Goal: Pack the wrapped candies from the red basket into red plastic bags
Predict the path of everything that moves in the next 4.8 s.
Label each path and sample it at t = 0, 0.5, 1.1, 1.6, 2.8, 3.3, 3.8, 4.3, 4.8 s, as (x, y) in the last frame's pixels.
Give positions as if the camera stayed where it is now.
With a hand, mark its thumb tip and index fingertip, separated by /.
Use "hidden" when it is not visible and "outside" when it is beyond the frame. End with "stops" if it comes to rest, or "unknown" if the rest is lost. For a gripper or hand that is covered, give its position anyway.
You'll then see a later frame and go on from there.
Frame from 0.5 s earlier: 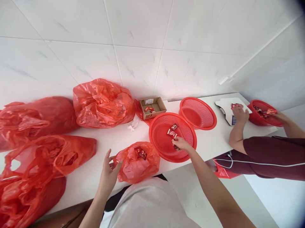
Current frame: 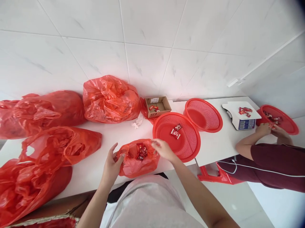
small red plastic bag: (138, 158) (139, 157) (138, 159) (135, 160) (132, 188) (123, 187) (127, 182) (129, 160) (143, 186)
dark red wrapped candy: (157, 148) (134, 153) (134, 153) (134, 153) hidden hidden hidden hidden hidden
red and white wrapped candies: (176, 132) (176, 131) (175, 135) (141, 153) hidden hidden hidden hidden hidden
left hand: (126, 152)/(118, 144) (125, 153)/(116, 145) (124, 157)/(114, 149) (124, 161)/(122, 166) (134, 196)/(135, 160) (125, 169)/(132, 177) (121, 172)/(128, 167) (117, 191)/(124, 192) (139, 174)/(141, 181)
right hand: (149, 148)/(147, 144) (175, 138)/(176, 126) (173, 136)/(173, 133) (142, 159)/(142, 147) (139, 186)/(133, 188) (133, 181)/(134, 180) (129, 171)/(121, 167) (151, 139)/(151, 144) (131, 161)/(129, 159)

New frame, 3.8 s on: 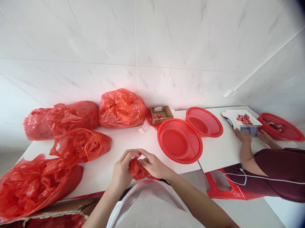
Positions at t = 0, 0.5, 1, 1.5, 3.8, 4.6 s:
small red plastic bag: (138, 169) (139, 153) (152, 172) (143, 150) hidden hidden
left hand: (133, 161)/(139, 157) (130, 175)/(135, 178) (148, 160)/(150, 169) (138, 158)/(138, 157) (67, 170)/(65, 171) (143, 144)/(139, 139)
right hand: (140, 160)/(133, 156) (157, 137)/(157, 142) (141, 151)/(139, 151) (150, 156)/(150, 155) (156, 161)/(157, 164) (208, 139)/(212, 138)

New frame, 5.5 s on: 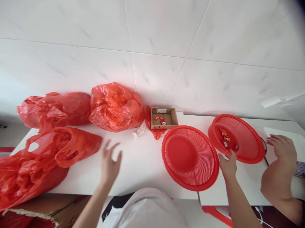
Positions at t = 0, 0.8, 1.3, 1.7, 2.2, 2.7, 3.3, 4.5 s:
small red plastic bag: hidden hidden (108, 173) (171, 178) (195, 180) (205, 190) (175, 199) (102, 183)
open red bag of spare bags: (66, 146) (119, 167) (114, 160) (97, 152) (73, 139) stops
red plastic basket: (237, 138) (237, 138) (237, 138) (237, 138) (211, 147) (210, 146) (186, 156) (185, 157)
left hand: (121, 152)/(119, 144) (110, 193)/(117, 184) (107, 172)/(111, 157) (81, 152)/(88, 144) (106, 184)/(109, 178) (104, 151)/(95, 145) (117, 177)/(116, 163) (107, 192)/(114, 187)
right hand: (218, 152)/(229, 149) (117, 173)/(115, 167) (125, 163)/(126, 166) (202, 163)/(204, 166) (192, 150)/(193, 148) (192, 160)/(195, 156) (162, 168)/(165, 162) (107, 186)/(112, 180)

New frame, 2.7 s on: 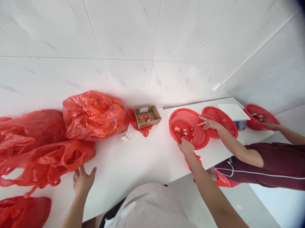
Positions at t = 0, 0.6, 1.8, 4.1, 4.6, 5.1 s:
small red plastic bag: (194, 162) (175, 178) (105, 189) (133, 183) (133, 185) (136, 184)
red plastic basket: (189, 129) (174, 143) stops
handful of wrapped candies: (177, 130) (177, 130) (177, 130) (177, 130) (177, 130) (161, 143)
left hand: (95, 165)/(82, 162) (117, 183)/(113, 171) (113, 192)/(118, 186) (127, 193)/(130, 186) (106, 195)/(116, 178) (119, 184)/(120, 169)
right hand: (179, 143)/(181, 140) (158, 158)/(159, 153) (110, 191)/(114, 184) (134, 188)/(134, 184) (155, 151)/(152, 148) (160, 143)/(158, 140)

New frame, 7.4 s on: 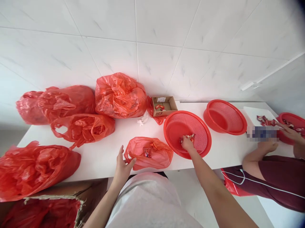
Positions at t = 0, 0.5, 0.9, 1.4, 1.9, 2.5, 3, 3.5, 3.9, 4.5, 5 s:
small red plastic bag: (149, 153) (147, 156) (146, 153) (147, 152) (147, 152) (144, 153) (144, 152) (145, 152) (144, 152) (138, 158) (138, 159)
handful of wrapped candies: (184, 140) (152, 150) (142, 154) (142, 154) (142, 154) (142, 154) (142, 154) (142, 154) (142, 154) hidden hidden
red and white wrapped candies: (192, 137) (192, 137) (186, 136) (180, 135) (149, 146) (144, 147) (143, 147) (143, 147) (143, 147) hidden hidden
orange wrapped candy: hidden (183, 150) (183, 150) (183, 150) (183, 150) (183, 150) (182, 148) (180, 146) (155, 144) hidden hidden
left hand: (134, 157)/(122, 146) (135, 156)/(131, 150) (131, 152)/(125, 145) (131, 157)/(130, 158) (136, 155)/(135, 149) (132, 157)/(132, 151) (131, 157)/(131, 155) (131, 157)/(131, 152) (133, 156)/(134, 149) (119, 156)/(119, 160) (122, 156)/(124, 155)
right hand: (182, 143)/(183, 138) (151, 151)/(152, 149) (178, 131)/(179, 128) (180, 135)/(180, 134) (144, 148)/(144, 147) (148, 145)/(146, 142) (164, 134)/(161, 133) (177, 141)/(177, 141) (156, 144)/(155, 144) (151, 145)/(151, 145) (154, 149)/(151, 143)

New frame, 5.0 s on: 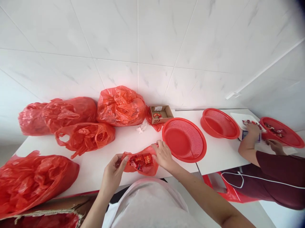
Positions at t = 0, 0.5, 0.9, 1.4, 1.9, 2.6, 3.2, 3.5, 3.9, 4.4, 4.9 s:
small red plastic bag: (141, 162) (142, 162) (138, 177) (140, 173) (136, 171) (140, 172) (138, 166) (145, 156) (148, 171) (144, 172) (145, 160)
left hand: (128, 157)/(129, 157) (118, 160)/(119, 164) (145, 166)/(144, 170) (143, 157)/(141, 167) (139, 154)/(139, 163) (132, 163)/(136, 160) (131, 162)/(138, 157) (127, 171)/(129, 178) (150, 164)/(152, 162) (141, 159)/(145, 159) (141, 165)/(143, 163)
right hand: (155, 153)/(152, 147) (163, 149)/(160, 148) (134, 169)/(129, 168) (149, 161)/(146, 160) (145, 165)/(144, 164) (139, 160)/(133, 157) (151, 141)/(154, 140) (164, 131)/(167, 132) (141, 148)/(141, 146) (144, 153)/(143, 151) (147, 162)/(148, 163)

